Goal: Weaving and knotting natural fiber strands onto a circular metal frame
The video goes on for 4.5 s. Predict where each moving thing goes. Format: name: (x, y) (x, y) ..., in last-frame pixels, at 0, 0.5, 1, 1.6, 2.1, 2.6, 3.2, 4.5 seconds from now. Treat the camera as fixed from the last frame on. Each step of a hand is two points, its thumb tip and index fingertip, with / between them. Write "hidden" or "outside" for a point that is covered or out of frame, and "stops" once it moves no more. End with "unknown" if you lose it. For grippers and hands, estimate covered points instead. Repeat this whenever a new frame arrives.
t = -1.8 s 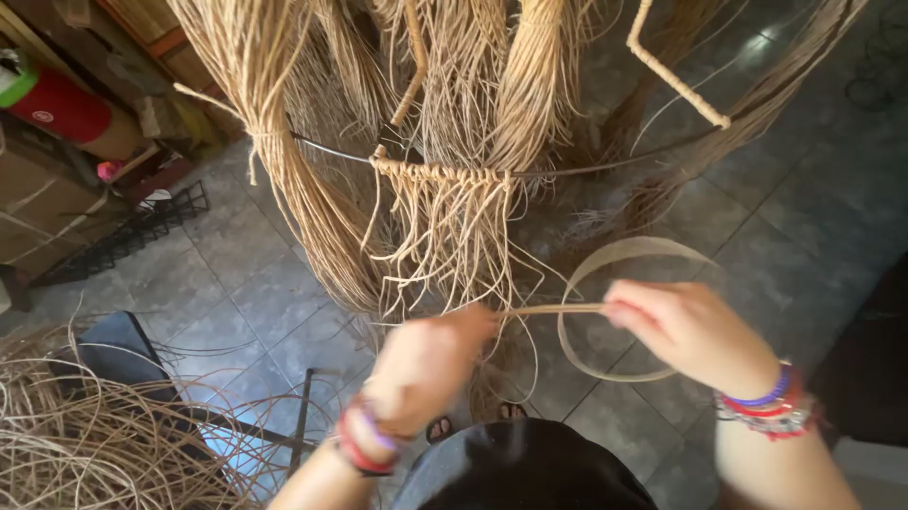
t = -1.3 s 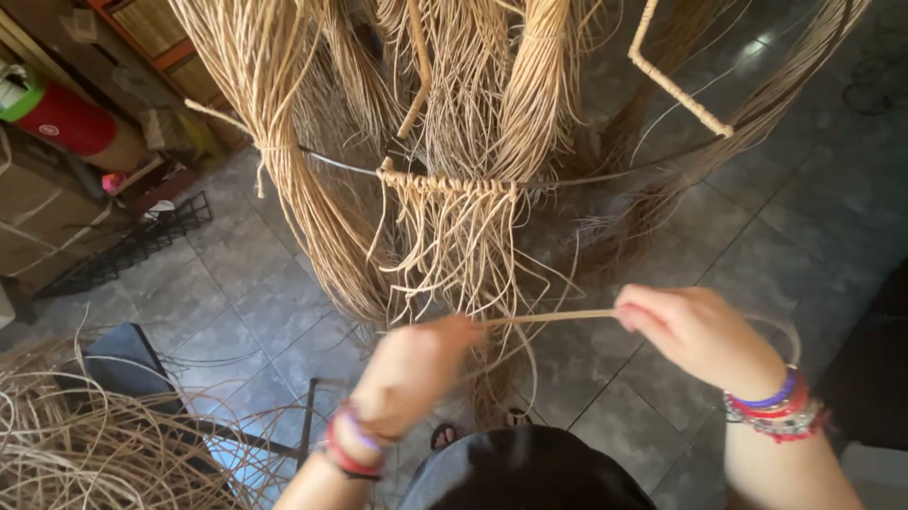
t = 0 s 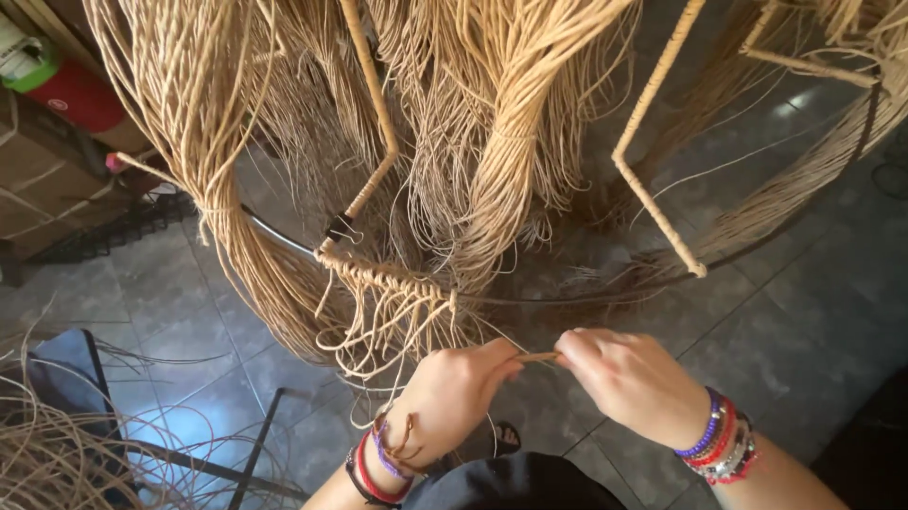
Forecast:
thin tan fiber strand: (539, 357) (522, 289) (516, 275) (554, 319) (562, 336) (559, 337) (564, 342) (550, 346)
left hand: (517, 367)/(500, 373) (498, 381)/(519, 369) (530, 338)/(512, 293) (561, 397)/(561, 394) (568, 299)/(546, 263) (503, 419)/(475, 429) (549, 348)/(526, 354) (503, 377)/(509, 376)
right hand: (566, 358)/(584, 373) (582, 287)/(566, 283) (550, 282)/(548, 287) (576, 384)/(550, 353) (575, 347)/(573, 330) (581, 344)/(576, 366) (575, 350)/(567, 365) (560, 363)/(545, 367)

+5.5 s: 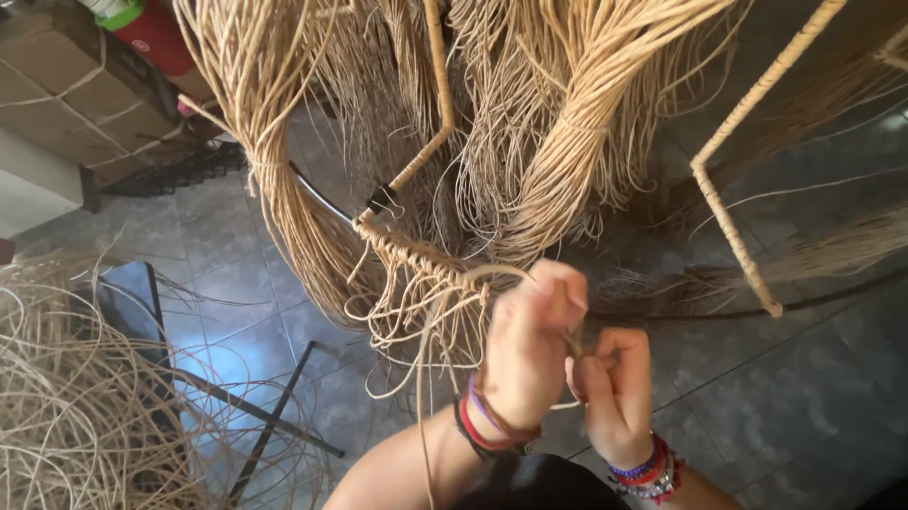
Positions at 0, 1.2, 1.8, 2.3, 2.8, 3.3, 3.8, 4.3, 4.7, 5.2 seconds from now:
thin tan fiber strand: (570, 340) (556, 332) (528, 327) (487, 303) (466, 321) hidden hidden hidden hidden hidden
thin tan fiber strand: hidden hidden hidden hidden hidden hidden hidden outside (20, 428) outside
left hand: (544, 277)/(578, 303) (519, 382)/(535, 423) (462, 340)/(474, 391) (457, 357)/(470, 374) (428, 374)/(456, 363) outside/(97, 507) outside outside (64, 465)/(91, 477) outside
right hand: (591, 361)/(595, 360) (554, 389)/(552, 380) (575, 321)/(583, 312) (586, 314)/(587, 304) (544, 323)/(539, 291) (173, 503)/(137, 503) (130, 473)/(123, 454) (75, 458)/(71, 458) (47, 466)/(52, 435) (120, 479)/(128, 458)

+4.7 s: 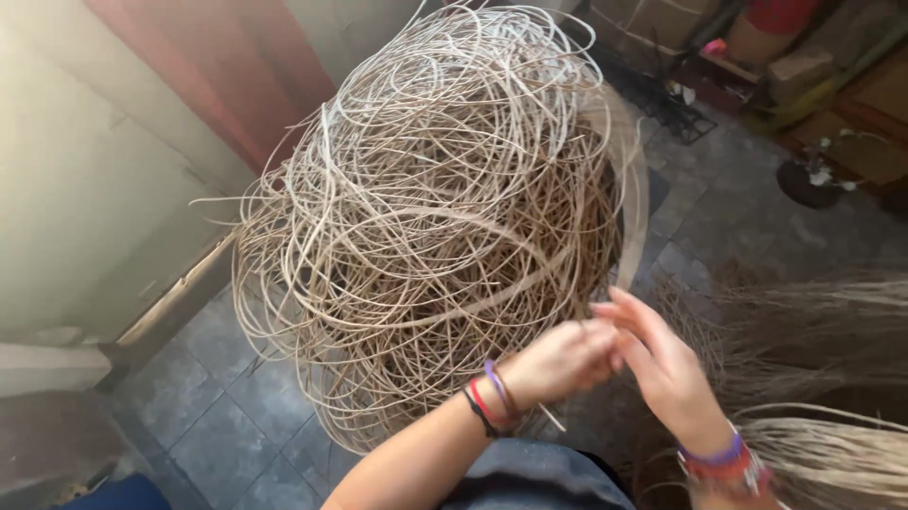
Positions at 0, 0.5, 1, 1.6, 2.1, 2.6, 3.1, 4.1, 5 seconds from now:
thin tan fiber strand: (624, 276) (503, 304) (589, 328) (607, 346) (662, 349) (674, 392) (695, 424) outside outside
left hand: (615, 337)/(614, 366) (567, 291)/(585, 322) (669, 420)/(668, 410) (648, 362)/(659, 377) (610, 306)/(626, 320) (619, 327)/(630, 348) (670, 392)/(681, 415) outside outside
right hand: (619, 332)/(613, 295) (613, 385)/(614, 365) (625, 349)/(619, 364) (679, 371)/(664, 379) (738, 408)/(722, 408) (741, 421)/(725, 417) (723, 444)/(702, 445) outside outside

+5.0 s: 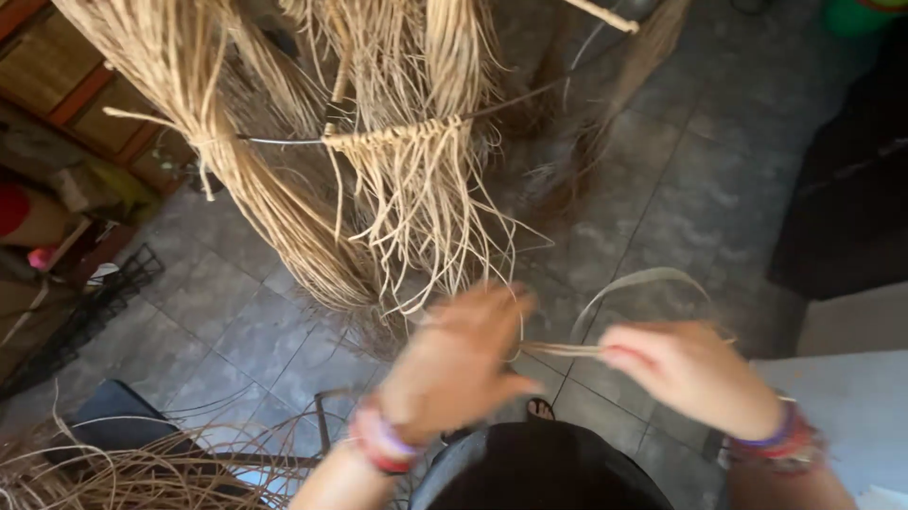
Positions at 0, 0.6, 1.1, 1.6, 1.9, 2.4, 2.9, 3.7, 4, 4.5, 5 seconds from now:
thin tan fiber strand: (567, 350) (607, 330) (614, 290) (574, 234) (558, 210) (563, 159) (556, 162) (525, 100) (565, 113) (598, 103) (578, 123)
left hand: (538, 380)/(527, 306) (608, 352)/(596, 317) (628, 320)/(610, 282) (591, 256)/(569, 221) (556, 235)/(540, 192) (538, 177)/(534, 184) (521, 183)/(516, 186) (531, 155)/(510, 114) (565, 168)/(561, 183) (591, 84)/(575, 88) (588, 138)/(585, 143)
right hand: (612, 359)/(615, 366) (618, 332)/(625, 337) (625, 299)/(628, 298) (587, 240)/(587, 238) (587, 204)/(584, 205) (609, 147)/(610, 147) (601, 145)/(603, 146) (540, 90)/(539, 92) (594, 129)/(589, 101) (603, 128)/(597, 123) (589, 149)/(584, 158)

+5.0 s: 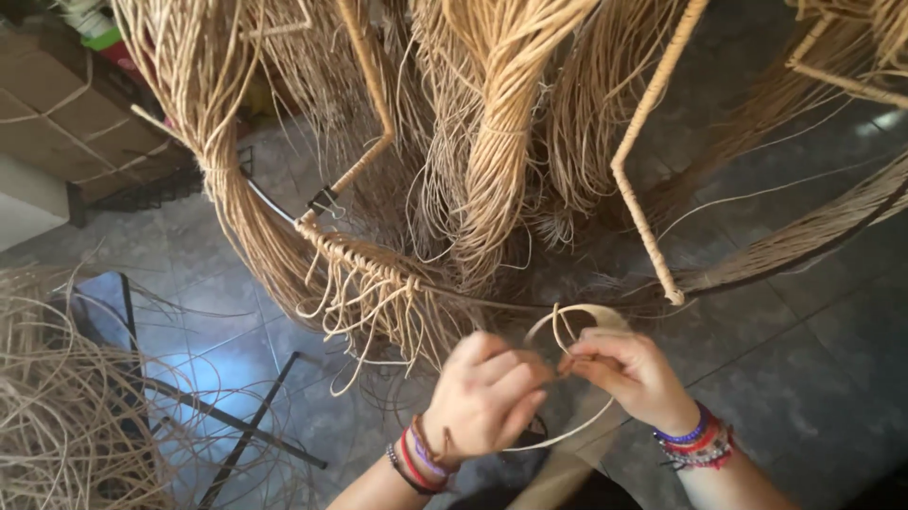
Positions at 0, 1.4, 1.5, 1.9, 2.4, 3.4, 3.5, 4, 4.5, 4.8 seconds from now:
thin tan fiber strand: (562, 340) (564, 348) (569, 340) (554, 347) (515, 354) (452, 338) (453, 336) (458, 313) (445, 334) (435, 325)
left hand: (533, 386)/(538, 380) (507, 348)/(486, 361) (537, 359)/(518, 332) (503, 358)/(499, 370) (495, 383)/(497, 367) (381, 321)/(414, 350) (383, 289)/(411, 327) (351, 217)/(371, 270) (360, 346)/(387, 373) (357, 323)/(368, 376)
right hand: (571, 363)/(563, 366) (571, 360)/(558, 359) (577, 353)/(566, 358) (568, 359)/(555, 360) (514, 359)/(502, 363) (469, 351)/(473, 334) (471, 346)/(476, 336) (481, 346)/(469, 339) (468, 360)/(462, 346) (439, 379)/(451, 358)

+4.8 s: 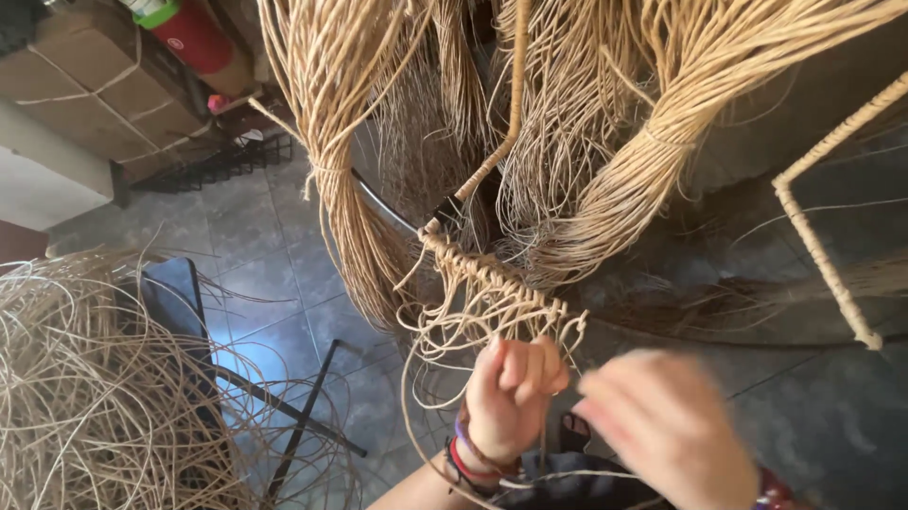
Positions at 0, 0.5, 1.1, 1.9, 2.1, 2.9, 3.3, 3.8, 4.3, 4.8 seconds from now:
thin tan fiber strand: (567, 340) (560, 345) (534, 337) hidden hidden hidden hidden hidden hidden hidden
thin tan fiber strand: hidden hidden hidden hidden hidden outside (83, 476) (131, 440) (129, 401) (174, 425)
left hand: (496, 337)/(506, 394) (522, 380)/(516, 412) (475, 388)/(501, 368) outside/(278, 507) outside outside outside (203, 505)/(227, 498) (203, 478)/(231, 482) (214, 499)/outside
right hand: (577, 399)/(590, 378) (636, 297)/(656, 328) (608, 301)/(622, 306) (333, 498)/(298, 480) outside (103, 470)/(91, 467) (106, 497)/(108, 487) (125, 462)/(133, 467) (195, 466)/(189, 437) (308, 436)/(290, 429)

